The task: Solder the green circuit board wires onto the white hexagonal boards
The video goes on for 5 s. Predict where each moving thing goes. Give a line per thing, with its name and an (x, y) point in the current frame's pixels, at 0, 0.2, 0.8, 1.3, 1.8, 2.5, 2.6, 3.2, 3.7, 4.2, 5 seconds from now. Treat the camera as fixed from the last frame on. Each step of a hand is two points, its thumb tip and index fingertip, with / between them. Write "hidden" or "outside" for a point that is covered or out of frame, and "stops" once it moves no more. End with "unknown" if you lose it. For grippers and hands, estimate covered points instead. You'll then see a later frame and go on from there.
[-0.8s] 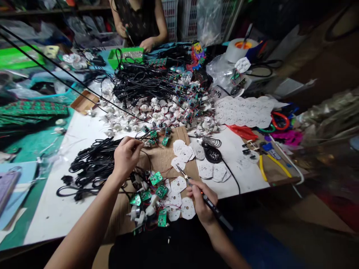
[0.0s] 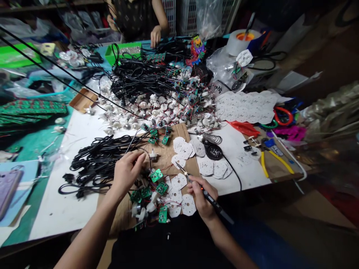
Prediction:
left hand: (144, 155)/(143, 157) (152, 148)/(149, 147) (171, 166)/(172, 167) (169, 166)/(168, 170) (170, 167)/(169, 172) (171, 168)/(169, 173) (171, 168)/(169, 173) (170, 167)/(169, 172) (173, 166)/(172, 169) stops

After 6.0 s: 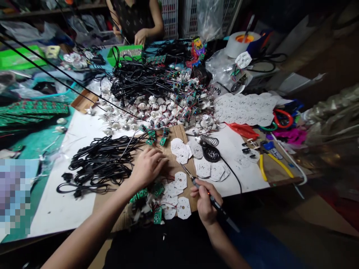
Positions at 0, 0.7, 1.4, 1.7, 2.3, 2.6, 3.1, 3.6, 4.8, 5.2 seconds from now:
soldering iron: (211, 199) (210, 197) (229, 193) (220, 189) (219, 200) (214, 199) (214, 199) (199, 194) (197, 188) (197, 188)
left hand: (167, 161)/(166, 163) (144, 126)/(139, 124) (140, 127)/(136, 122) (159, 147)/(165, 148) (167, 156)/(168, 157) (160, 158)/(164, 159) (174, 157)/(176, 158) (172, 155)/(171, 158) stops
right hand: (202, 186)/(194, 181) (201, 185)/(194, 180) (220, 174)/(216, 168) (214, 172)/(209, 166) (210, 180)/(206, 172) (205, 181)/(200, 174) (204, 181)/(200, 173) (191, 180)/(187, 173) (189, 176)/(185, 170) (189, 176)/(185, 170)

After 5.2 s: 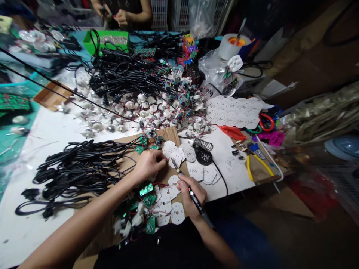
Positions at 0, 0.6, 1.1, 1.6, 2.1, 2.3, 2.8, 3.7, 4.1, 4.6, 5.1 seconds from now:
left hand: (163, 160)/(163, 163) (159, 169)/(164, 170) (165, 167)/(163, 171) (162, 168)/(161, 171) (163, 167)/(161, 168) (163, 166)/(160, 168) (162, 164)/(161, 167) (161, 164)/(161, 166) (160, 164)/(161, 165) (136, 127)/(139, 127) (133, 128)/(135, 127)
right hand: (183, 182)/(179, 176) (189, 183)/(183, 178) (188, 187)/(183, 181) (188, 187)/(182, 181) (184, 187)/(178, 180) (184, 187)/(179, 180) (182, 186)/(177, 180) (184, 187)/(179, 181) stops

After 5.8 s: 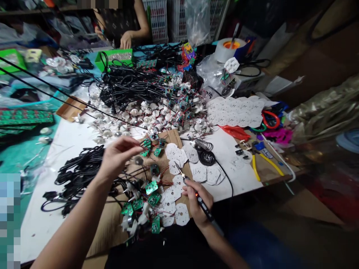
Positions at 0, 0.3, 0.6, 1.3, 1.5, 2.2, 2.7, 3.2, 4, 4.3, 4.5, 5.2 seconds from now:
soldering iron: (198, 197) (199, 200) (199, 200) (196, 199) (196, 199) (194, 201) (199, 199) (196, 198) (193, 201) (196, 200) (197, 200) (209, 200)
white hexagonal board: (175, 167) (175, 167) (175, 167) (175, 167) (175, 167) (175, 167) (175, 167) (175, 167) (175, 167) (175, 167) (175, 167) (175, 176)
left hand: (143, 149)/(137, 145) (163, 167)/(164, 167) (165, 167)/(168, 170) (163, 169)/(164, 167) (162, 169)/(164, 166) (162, 170)/(163, 167) (163, 170)/(164, 168) (164, 167)/(165, 165) (165, 167)/(165, 166) (165, 167)/(165, 165) (165, 168)/(165, 166) (166, 171)/(164, 172)
right hand: (190, 187)/(185, 181) (191, 188)/(185, 183) (190, 188)/(185, 182) (187, 189)/(182, 183) (187, 189)/(182, 183) (185, 190)/(180, 184) (190, 187)/(184, 183) (187, 188)/(182, 182) (184, 191)/(179, 184) (187, 189)/(181, 183) (188, 189)/(182, 184) (201, 187)/(196, 181)

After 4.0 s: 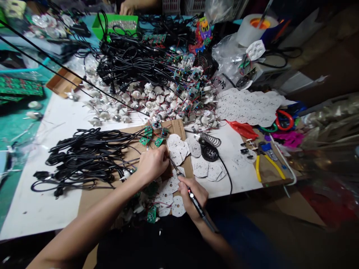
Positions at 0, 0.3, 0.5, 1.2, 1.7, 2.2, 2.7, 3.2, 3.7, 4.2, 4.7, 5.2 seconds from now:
soldering iron: (192, 196) (195, 195) (196, 195) (209, 196) (209, 197) (210, 196) (211, 194) (229, 193) (221, 193) (223, 198) (209, 197) (200, 189)
white hexagonal board: (176, 158) (176, 158) (176, 158) (175, 168) stops
left hand: (165, 158)/(164, 156) (164, 158)/(164, 156) (165, 158)/(164, 156) (166, 162)/(163, 163) (145, 151)/(147, 152) (139, 143)/(143, 143) (154, 150)/(148, 159) (157, 159)/(152, 158) (156, 157)/(152, 149) (159, 154)/(152, 155) (166, 151)/(166, 153) (172, 151)/(171, 153)
right hand: (183, 184)/(178, 177) (186, 183)/(181, 177) (188, 183)/(182, 177) (202, 183)/(196, 176) (200, 182)/(195, 176) (201, 181)/(195, 175) (202, 180)/(196, 174) (222, 175)/(218, 168) (214, 174)/(211, 168) (215, 179)/(211, 171) (200, 180)/(196, 172) (193, 175)/(188, 169)

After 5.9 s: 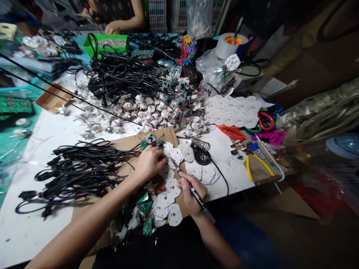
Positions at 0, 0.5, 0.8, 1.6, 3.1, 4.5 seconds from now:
left hand: (165, 158)/(165, 161) (164, 158)/(164, 161) (164, 158)/(165, 161) (165, 159)/(165, 161) (163, 159)/(164, 162) (134, 139)/(135, 141)

